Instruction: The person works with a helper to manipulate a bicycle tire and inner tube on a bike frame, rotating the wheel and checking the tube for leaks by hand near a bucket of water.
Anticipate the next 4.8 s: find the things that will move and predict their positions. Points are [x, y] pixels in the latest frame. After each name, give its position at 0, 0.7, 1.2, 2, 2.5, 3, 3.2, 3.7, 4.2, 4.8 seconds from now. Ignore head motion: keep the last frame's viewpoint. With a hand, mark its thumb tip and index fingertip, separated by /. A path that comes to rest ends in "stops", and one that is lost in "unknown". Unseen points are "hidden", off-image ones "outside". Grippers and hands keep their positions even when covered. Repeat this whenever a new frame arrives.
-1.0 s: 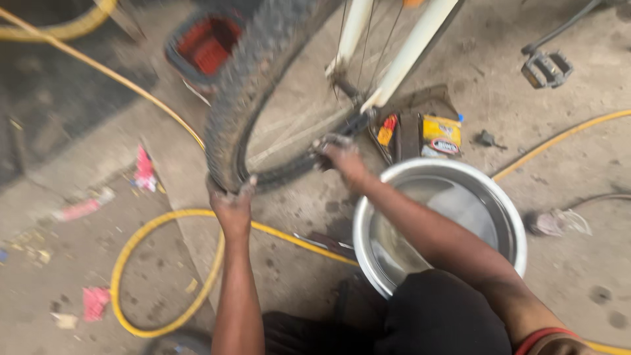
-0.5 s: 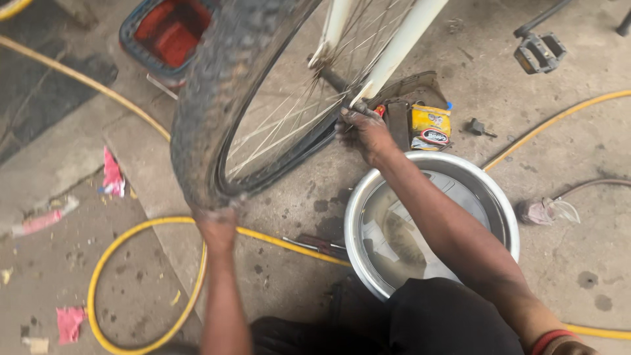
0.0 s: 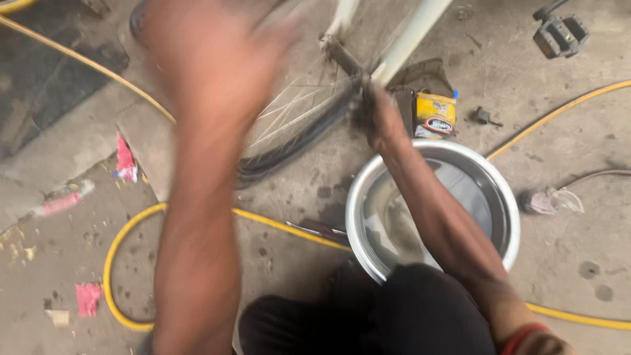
bicycle wheel with knobby black tire: [291, 79] [287, 58] [278, 73] [266, 82] [297, 78] [294, 77] [289, 47] [279, 41] [281, 48] [266, 70]
left hand: [261, 80]/[205, 49] outside [229, 99]/[191, 69] [232, 175]/[197, 166] [288, 0]/outside [266, 45]/outside [245, 84]/[169, 42] [217, 101]/[171, 65] [224, 153]/[180, 145] [218, 167]/[213, 136]
right hand: [369, 94]/[355, 101] [362, 96]/[356, 97] [363, 91]/[356, 97] [356, 95]/[353, 98] [367, 85]/[361, 90] [297, 180]/[296, 156] [244, 163]/[235, 125] [196, 151]/[205, 115] [241, 186]/[237, 155] [220, 180]/[226, 158]

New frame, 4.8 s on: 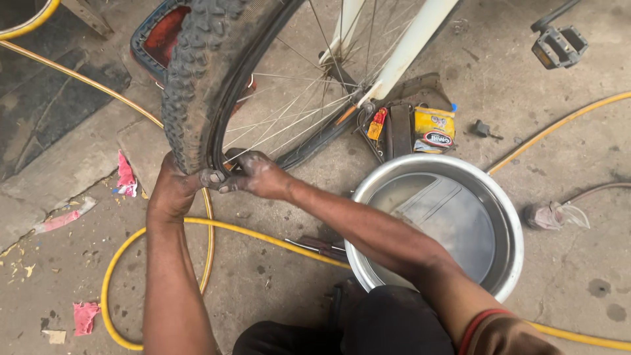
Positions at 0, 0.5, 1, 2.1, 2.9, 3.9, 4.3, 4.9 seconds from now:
bicycle wheel with knobby black tire: [271, 79] [280, 102] [275, 96] [298, 77] [264, 115] [266, 159] [278, 159] [258, 131]
left hand: [220, 177]/[215, 144] [251, 182]/[198, 156] [247, 164]/[213, 148] [265, 95]/[204, 38] [243, 165]/[211, 158] [252, 152]/[194, 162] unknown
right hand: [221, 188]/[228, 166] [247, 190]/[244, 167] [241, 185]/[237, 163] [267, 132]/[269, 116] [260, 183]/[255, 169] [275, 180]/[276, 161] [274, 169]/[277, 166] [264, 195]/[265, 172]

